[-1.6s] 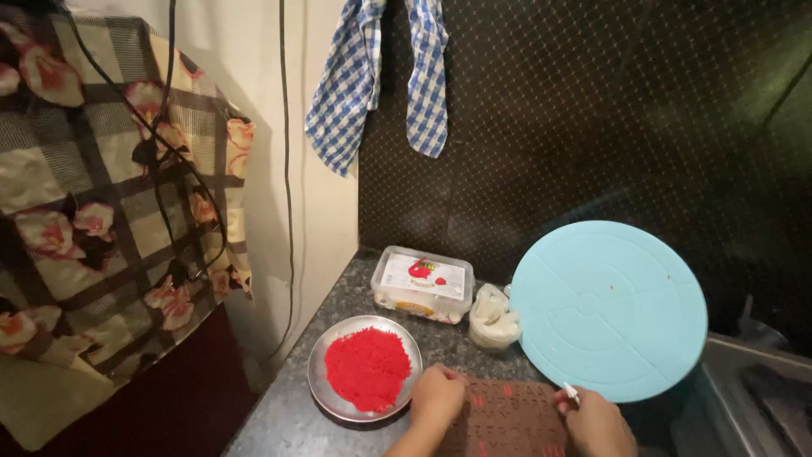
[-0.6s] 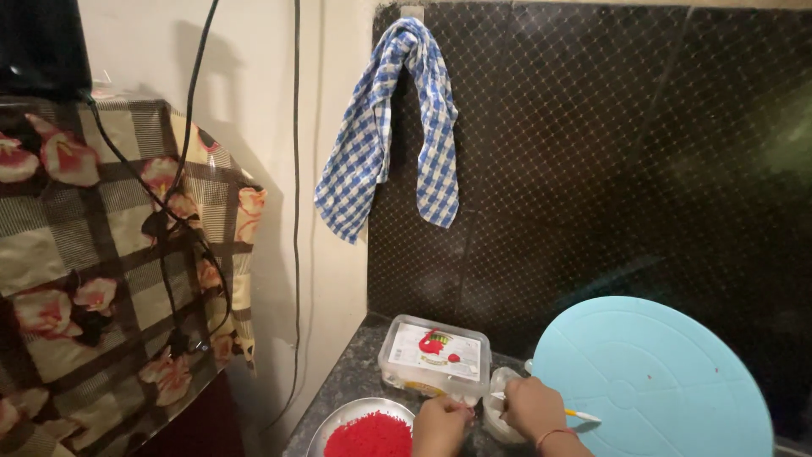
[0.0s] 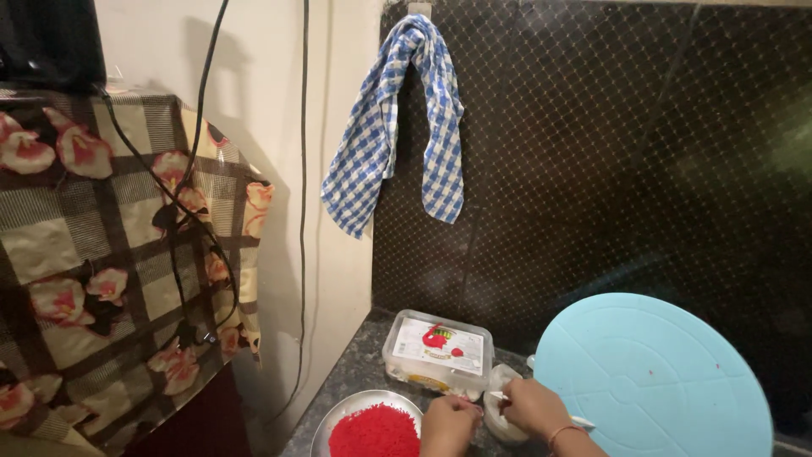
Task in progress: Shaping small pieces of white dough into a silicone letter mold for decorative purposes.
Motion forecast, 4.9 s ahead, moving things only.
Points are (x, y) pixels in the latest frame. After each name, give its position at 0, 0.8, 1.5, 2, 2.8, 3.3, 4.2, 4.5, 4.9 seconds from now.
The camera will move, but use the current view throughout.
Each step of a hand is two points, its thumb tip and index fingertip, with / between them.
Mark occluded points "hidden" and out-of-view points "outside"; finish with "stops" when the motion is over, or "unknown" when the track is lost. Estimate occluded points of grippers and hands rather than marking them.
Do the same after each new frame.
white and yellow sculpting tool: (577, 421) (574, 414) (560, 391) (589, 436) (573, 409) (532, 365) (580, 453) outside (568, 456)
left hand: (476, 410)/(475, 413) (487, 410)/(486, 410) (513, 416)/(522, 426) (483, 409)/(490, 401) (470, 401)/(473, 394) (482, 394)/(496, 404) outside outside outside
right hand: (505, 409)/(510, 406) (505, 407)/(512, 398) (527, 412)/(543, 413) (515, 398)/(525, 399) (503, 399)/(512, 387) (513, 384)/(520, 378) outside outside outside

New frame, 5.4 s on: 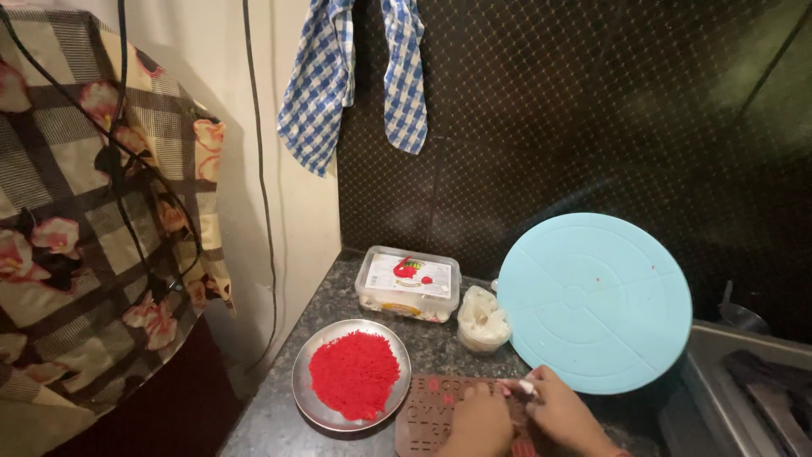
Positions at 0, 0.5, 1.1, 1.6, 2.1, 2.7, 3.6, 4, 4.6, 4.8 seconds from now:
white and yellow sculpting tool: (530, 390) (554, 408) (561, 399) (560, 400) (552, 400) (551, 392) (550, 388) (551, 390) (548, 397) (548, 390)
left hand: (513, 426)/(496, 390) (507, 420)/(492, 394) (513, 438)/(498, 372) (518, 438)/(497, 385) (497, 383)/(488, 376) (486, 377)/(479, 359) (484, 379)/(478, 367) (489, 376)/(488, 370) (488, 380)/(481, 367) (488, 381)/(480, 366)
right hand: (531, 404)/(526, 383) (521, 388)/(523, 385) (509, 395)/(513, 384) (509, 390)/(515, 385) (511, 389)/(513, 387) (506, 386)/(509, 380) stops

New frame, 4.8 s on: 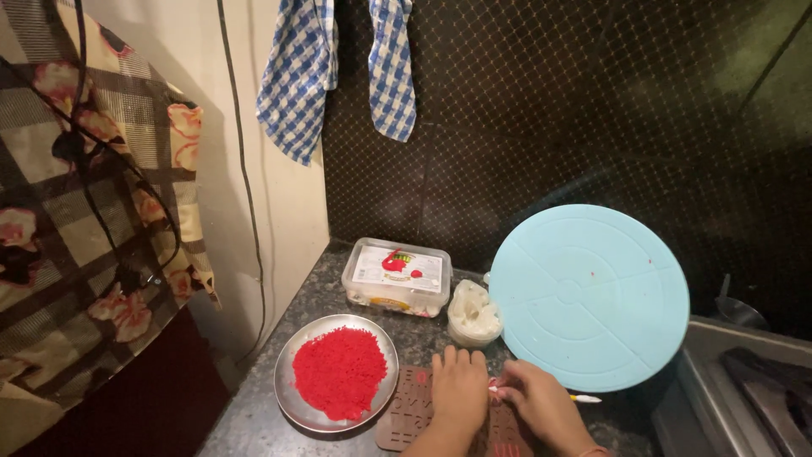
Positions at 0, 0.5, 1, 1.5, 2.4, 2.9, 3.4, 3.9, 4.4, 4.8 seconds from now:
left hand: (484, 384)/(476, 368) (477, 377)/(476, 370) (474, 375)/(472, 368) (478, 379)/(472, 370) (476, 379)/(473, 373) (479, 382)/(474, 374) (477, 380)/(474, 374) (485, 381)/(479, 374) (500, 405)/(477, 365) (500, 407)/(476, 364)
right hand: (500, 393)/(504, 381) (503, 379)/(508, 376) (499, 374)/(503, 370) (499, 385)/(506, 380) (503, 387)/(507, 379) (505, 388)/(509, 379) (506, 382)/(509, 378) (504, 385)/(508, 381) stops

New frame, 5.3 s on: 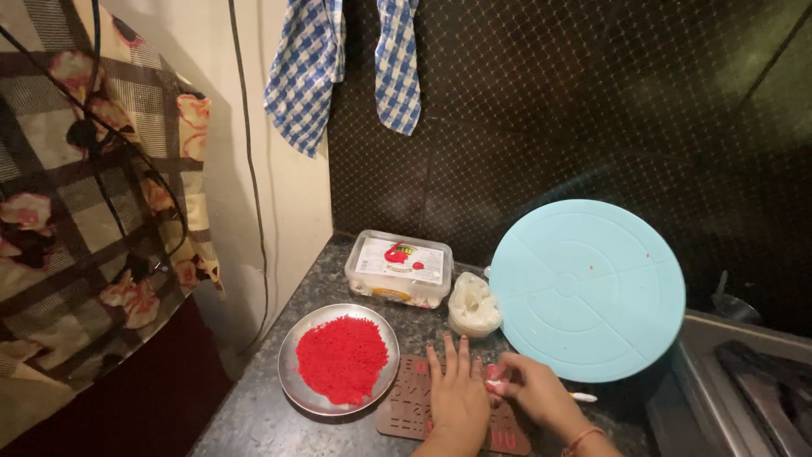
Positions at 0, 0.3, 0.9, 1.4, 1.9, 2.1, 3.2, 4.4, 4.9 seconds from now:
white and yellow sculpting tool: (543, 391) (546, 394) (547, 390) (522, 373) (532, 385) (548, 395) (512, 360) (514, 370) (522, 369)
left hand: (493, 395)/(473, 355) (490, 393)/(472, 357) (487, 390)/(470, 356) (480, 385)/(470, 356) (480, 384)/(470, 356) (480, 384)/(470, 356) (480, 387)/(470, 357) stops
right hand: (495, 389)/(501, 380) (500, 384)/(505, 377) (500, 391)/(501, 375) (503, 376)/(496, 353) (506, 381)/(494, 364) (510, 392)/(490, 369) (487, 369)/(506, 367) (483, 375)/(508, 386) (501, 375)/(508, 380)

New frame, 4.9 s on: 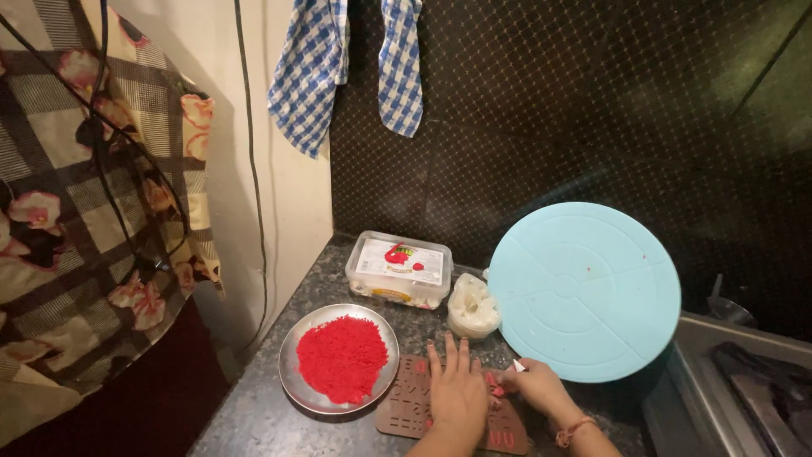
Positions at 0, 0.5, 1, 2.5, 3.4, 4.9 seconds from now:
white and yellow sculpting tool: (523, 369) (520, 370) (527, 382) (557, 389) (539, 361) (544, 374)
brown silicone letter mold: (454, 402) (454, 402) (454, 402) (471, 400) stops
left hand: (486, 390)/(471, 359) (484, 378)/(471, 357) (492, 394)/(470, 356) (452, 353)/(445, 357) (455, 336)/(435, 386) (458, 338)/(446, 387)
right hand: (502, 376)/(509, 381) (506, 375)/(507, 380) (504, 395)/(516, 390) (509, 379)/(523, 376) (516, 367)/(520, 369) (516, 379)/(525, 387)

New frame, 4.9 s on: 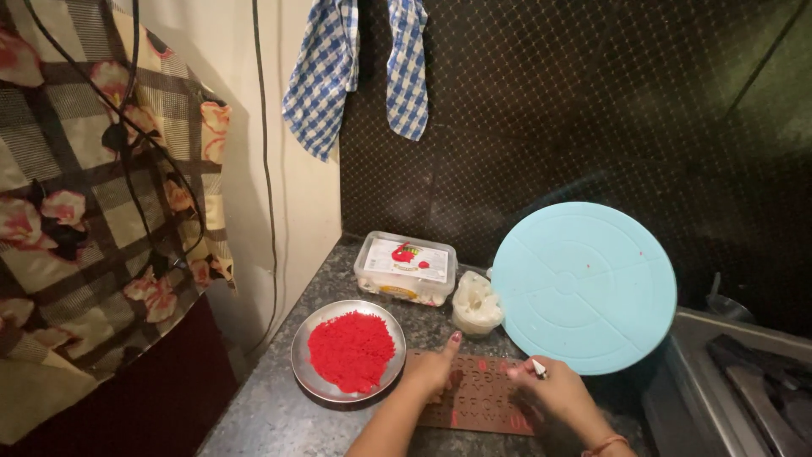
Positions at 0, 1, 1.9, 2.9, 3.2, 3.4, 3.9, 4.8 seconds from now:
white and yellow sculpting tool: (542, 371) (509, 360) (534, 349) (485, 369) (519, 355) (508, 361) (526, 401) (549, 382)
left hand: (459, 335)/(447, 383) (421, 302)/(428, 344) (421, 301)/(438, 344) (427, 322)/(433, 369) (413, 311)/(427, 347) (406, 305)/(421, 337) (453, 368)/(457, 380) (472, 387)/(452, 382)
right hand: (515, 375)/(524, 383) (488, 355)/(487, 365) (509, 350)/(508, 349) (464, 382)/(471, 375) (499, 357)/(500, 353) (486, 372)/(489, 371) (481, 395)/(483, 386) (477, 396)/(498, 344)

